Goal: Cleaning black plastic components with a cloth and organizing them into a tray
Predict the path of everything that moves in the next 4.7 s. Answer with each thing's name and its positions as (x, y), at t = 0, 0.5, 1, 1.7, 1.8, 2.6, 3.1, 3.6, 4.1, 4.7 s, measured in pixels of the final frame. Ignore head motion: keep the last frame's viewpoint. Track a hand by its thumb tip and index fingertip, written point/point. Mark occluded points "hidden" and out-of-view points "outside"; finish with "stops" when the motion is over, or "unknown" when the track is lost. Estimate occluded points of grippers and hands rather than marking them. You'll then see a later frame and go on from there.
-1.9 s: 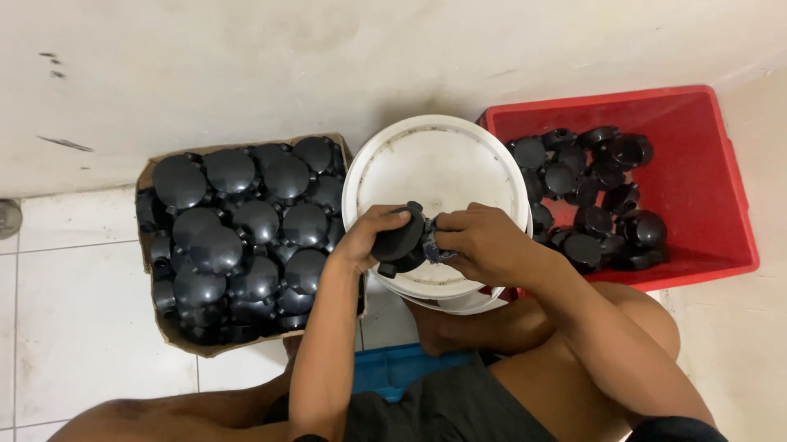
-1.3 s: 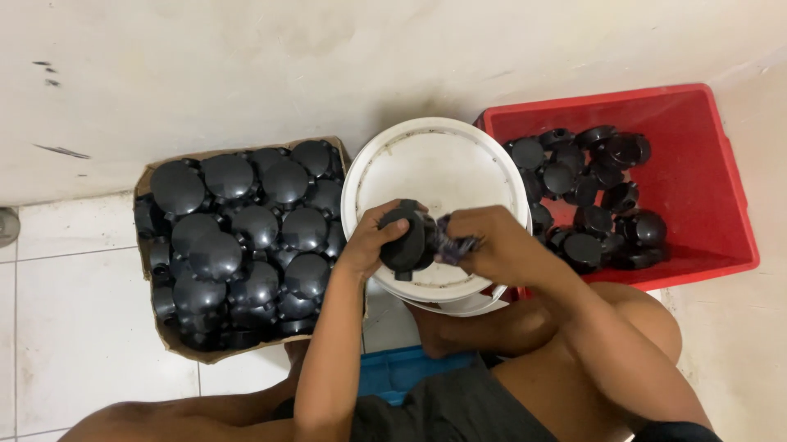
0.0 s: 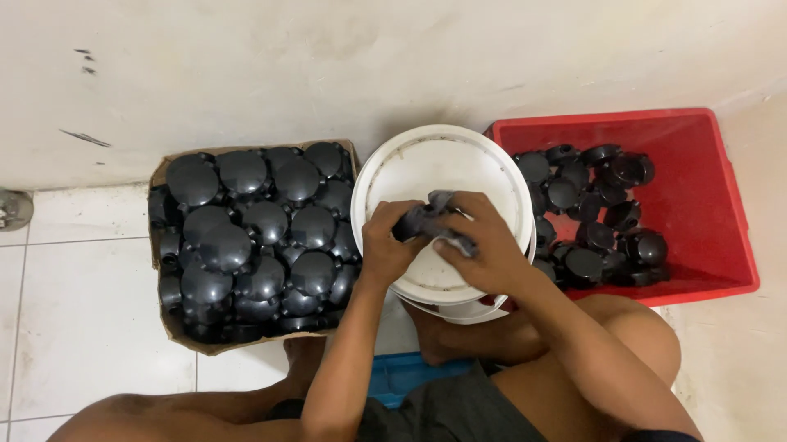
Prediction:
round black plastic junction box: (411, 222) (422, 239) (426, 230) (424, 237) (429, 238) (428, 239) (449, 242) (426, 222) (412, 217) (411, 216)
dark blue patterned cloth: (443, 222) (444, 235) (446, 226) (417, 204) (419, 203) (422, 212) (438, 198) (471, 202) stops
left hand: (433, 226)/(421, 204) (439, 237)/(434, 215) (436, 234)/(435, 210) (443, 234)/(430, 201) (441, 229)/(427, 195) (426, 228)/(396, 197) (442, 233)/(457, 227) (422, 224)/(426, 209) (406, 220)/(414, 208) (403, 217)/(407, 207)
right hand: (432, 244)/(430, 225) (458, 256)/(453, 255) (442, 242)/(454, 244) (423, 225)/(409, 222) (442, 202)/(411, 216) (435, 214)/(422, 212) (446, 201)/(445, 217) (476, 203)/(477, 200) (456, 229)/(445, 230) (473, 201)/(472, 211)

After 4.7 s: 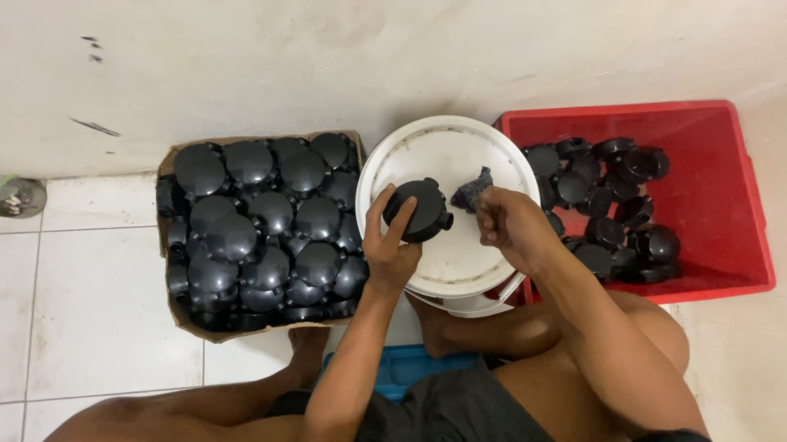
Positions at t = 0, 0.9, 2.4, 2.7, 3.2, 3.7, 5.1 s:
round black plastic junction box: (417, 210) (348, 193) (284, 240) stops
left hand: (409, 211)/(413, 200) (353, 232)/(303, 186) (276, 269)/(256, 251) (264, 270)/(259, 262) (246, 274)/(242, 261) (309, 224)/(310, 225) (570, 217)/(554, 215)
right hand: (480, 195)/(479, 205) (368, 202)/(374, 178) (302, 260)/(309, 238) (307, 265)/(311, 247) (312, 267)/(312, 252) (368, 240)/(378, 250) (577, 229)/(573, 227)

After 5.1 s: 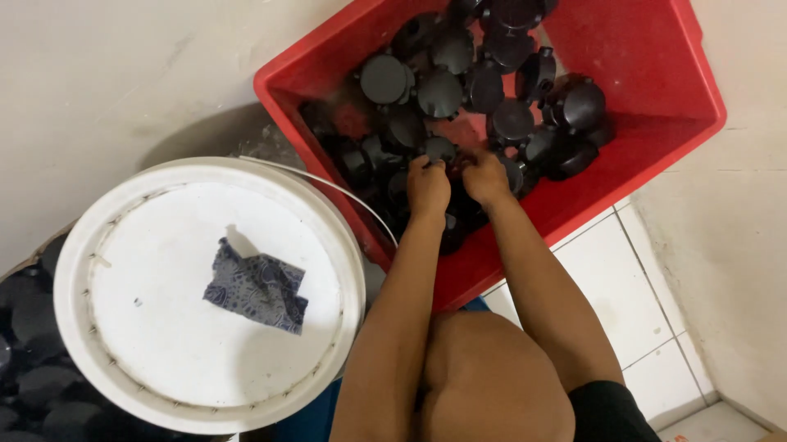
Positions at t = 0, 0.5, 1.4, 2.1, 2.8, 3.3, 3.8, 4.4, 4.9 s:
round black plastic junction box: (439, 152) (445, 145) (467, 146) (308, 335) outside (30, 424) (23, 410) (12, 419) (118, 387)
dark blue patterned cloth: (257, 289) (257, 289) (257, 289) (257, 289) (250, 291) (253, 219) (256, 251) (288, 226) (222, 293)
left hand: (438, 162)/(425, 156) (441, 163)/(422, 156) (435, 158)/(428, 144) (341, 378)/(216, 303) (158, 435)/outside (143, 410)/outside (133, 407)/outside (141, 406)/outside (200, 387)/(40, 359)
right hand: (462, 158)/(460, 152) (458, 151)/(456, 145) (498, 149)/(492, 140) (389, 300)/(379, 284) (211, 311)/(242, 262) (230, 222)/(236, 214) (225, 274)/(213, 250) (258, 246)/(249, 215) (213, 320)/(154, 307)

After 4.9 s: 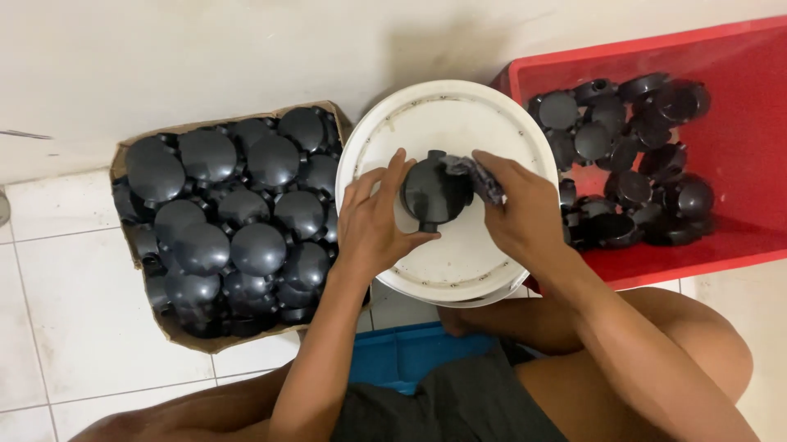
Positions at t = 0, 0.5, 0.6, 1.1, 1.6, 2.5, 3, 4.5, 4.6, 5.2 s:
round black plastic junction box: (434, 190) (419, 201) (424, 195) (428, 192) (407, 200) (435, 194) (431, 200) (417, 202) (409, 204) (409, 197)
dark blue patterned cloth: (477, 177) (434, 177) (456, 162) (502, 184) (445, 173) (453, 208) (459, 195) (438, 156) (427, 162) (428, 170)
left hand: (438, 232)/(398, 149) (430, 238)/(397, 151) (430, 235)/(394, 151) (432, 236)/(397, 152) (404, 221)/(393, 150) (412, 226)/(397, 151) (426, 237)/(419, 169) (425, 232)/(403, 179) (423, 233)/(396, 184) (417, 227)/(394, 160)
right hand: (491, 183)/(474, 153) (448, 179)/(423, 154) (457, 171)/(446, 155) (505, 137)/(492, 147) (407, 205)/(399, 173) (422, 264)/(414, 225) (438, 230)/(443, 190) (437, 193)/(432, 164) (428, 199)/(418, 175) (434, 183)/(427, 170)

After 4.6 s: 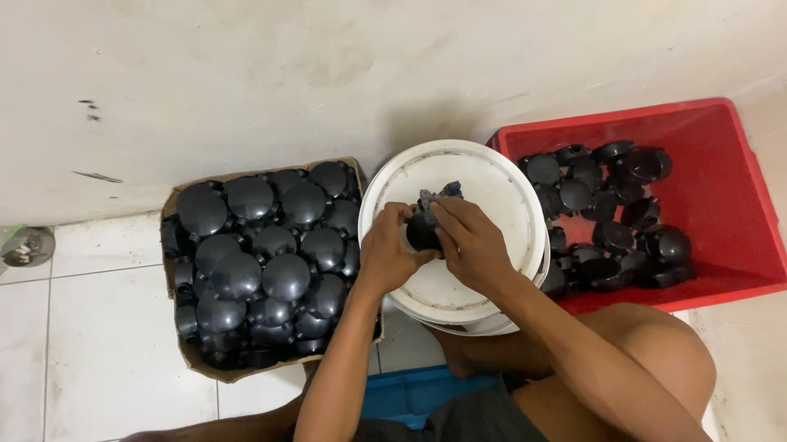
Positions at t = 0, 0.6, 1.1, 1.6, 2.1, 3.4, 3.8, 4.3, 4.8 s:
round black plastic junction box: (423, 231) (423, 224) (422, 228) (421, 219) (402, 207) (417, 222) (426, 229) (431, 241) (436, 226)
dark blue patterned cloth: (437, 199) (438, 206) (438, 201) (443, 196) (472, 223) (469, 247) (471, 207) (468, 241) (487, 195)
left hand: (434, 254)/(412, 215) (430, 250)/(412, 195) (426, 247)/(411, 217) (431, 245)/(405, 214) (423, 228)/(388, 204) (437, 253)/(417, 208) (437, 262)/(425, 215) (438, 269)/(436, 233) (435, 247)/(426, 218)
right hand: (439, 226)/(431, 206) (443, 213)/(437, 204) (460, 211)/(445, 191) (463, 218)/(447, 198) (487, 209)/(487, 203) (463, 231)/(477, 205) (495, 219)/(486, 175) (473, 265)/(470, 180) (498, 217)/(495, 203)

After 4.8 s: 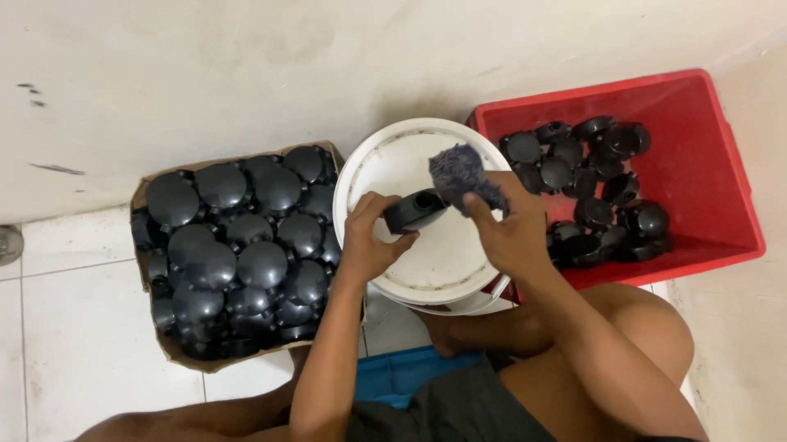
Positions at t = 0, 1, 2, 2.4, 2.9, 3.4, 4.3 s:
round black plastic junction box: (413, 211) (405, 201) (398, 217) (400, 213) (403, 219) (406, 218) (406, 212)
dark blue patterned cloth: (462, 177) (449, 208) (402, 181) (414, 189) (421, 198) (424, 220) (443, 205)
left hand: (413, 232)/(402, 202) (423, 238)/(379, 168) (418, 240)/(387, 181) (417, 241)/(385, 177) (420, 255)/(392, 184) (421, 254)/(399, 183) (423, 248)/(384, 176)
right hand: (474, 199)/(470, 185) (441, 222)/(451, 214) (398, 237)/(396, 185) (413, 239)/(423, 191) (443, 219)/(425, 203) (442, 219)/(430, 217) (468, 210)/(450, 192)

